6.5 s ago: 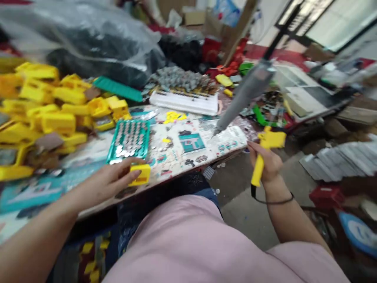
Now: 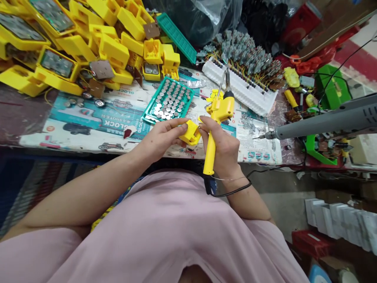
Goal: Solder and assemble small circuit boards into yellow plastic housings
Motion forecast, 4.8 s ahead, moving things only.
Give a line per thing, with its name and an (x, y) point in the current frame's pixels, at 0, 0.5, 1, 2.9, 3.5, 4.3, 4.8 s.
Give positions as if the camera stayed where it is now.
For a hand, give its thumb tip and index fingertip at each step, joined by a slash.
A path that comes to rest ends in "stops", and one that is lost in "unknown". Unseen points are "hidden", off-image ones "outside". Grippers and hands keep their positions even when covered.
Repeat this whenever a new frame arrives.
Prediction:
yellow soldering gun: (219, 116) (218, 118) (218, 115) (239, 129) (218, 133) (224, 128) (229, 135)
small yellow plastic housing: (191, 133) (192, 135) (194, 135) (171, 126) (185, 148) (193, 144) (192, 143)
left hand: (193, 127)/(195, 122) (195, 129)/(196, 125) (196, 131)/(195, 122) (174, 136)/(175, 104) (184, 133)/(183, 133) (186, 135)/(186, 137) (186, 134)/(184, 136)
right hand: (202, 132)/(199, 119) (204, 135)/(199, 122) (201, 133)/(200, 120) (217, 145)/(221, 134) (191, 158)/(203, 138) (193, 156)/(205, 136) (208, 155)/(212, 145)

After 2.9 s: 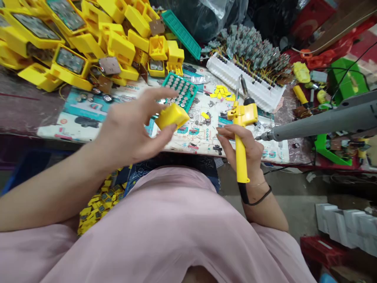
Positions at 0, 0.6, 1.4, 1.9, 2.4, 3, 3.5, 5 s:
yellow soldering gun: (242, 122) (221, 128) (227, 122) (232, 128) (250, 156) (228, 156) (226, 155) hidden
small yellow plastic housing: (173, 118) (187, 142) (195, 138) stops
left hand: (176, 127)/(177, 96) (186, 127)/(185, 127) (188, 130)/(189, 132) (189, 129)/(187, 131) (189, 127)/(185, 130) stops
right hand: (219, 139)/(223, 126) (193, 153)/(205, 132) (195, 150)/(207, 130) (210, 148)/(213, 139) (244, 167)/(258, 147) (222, 167)/(227, 163) (224, 167)/(224, 165) unknown

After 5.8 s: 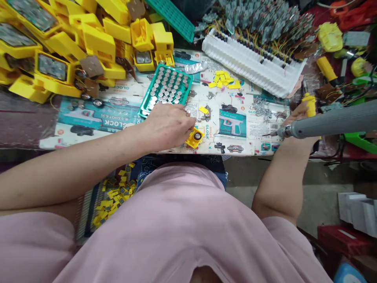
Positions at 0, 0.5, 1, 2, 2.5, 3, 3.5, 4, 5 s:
small circuit board: hidden hidden (169, 134) (191, 128) (206, 139) (207, 142) (206, 141) (202, 142) (198, 131)
left hand: (187, 125)/(181, 132) (189, 127)/(184, 129) (159, 126)/(159, 126) (179, 127)/(192, 122) (196, 148)/(198, 122) (187, 147)/(198, 141) stops

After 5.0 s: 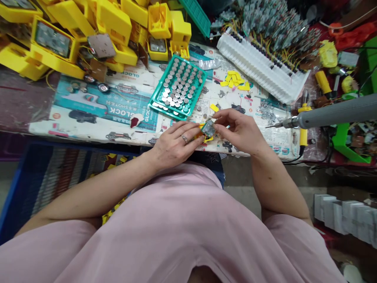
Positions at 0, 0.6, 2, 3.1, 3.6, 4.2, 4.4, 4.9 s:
left hand: (195, 143)/(206, 140) (195, 145)/(204, 141) (197, 143)/(199, 139) (197, 143)/(203, 140) (197, 143)/(201, 138) stops
right hand: (213, 126)/(208, 119) (208, 135)/(202, 123) (204, 133)/(199, 125) (209, 131)/(200, 126) (207, 136)/(200, 128) (209, 136)/(202, 128) (208, 136)/(201, 127) (209, 137)/(204, 130)

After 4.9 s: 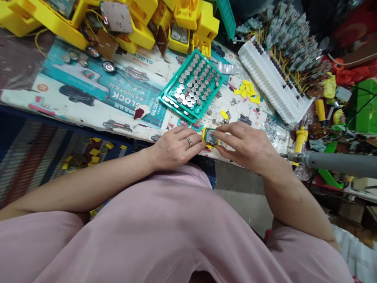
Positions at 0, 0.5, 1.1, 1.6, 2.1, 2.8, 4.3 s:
right hand: (217, 144)/(212, 136) (213, 143)/(211, 135) (212, 142)/(209, 137) (212, 144)/(210, 137) (210, 143)/(210, 140) (214, 146)/(211, 140) (211, 151)/(208, 147)

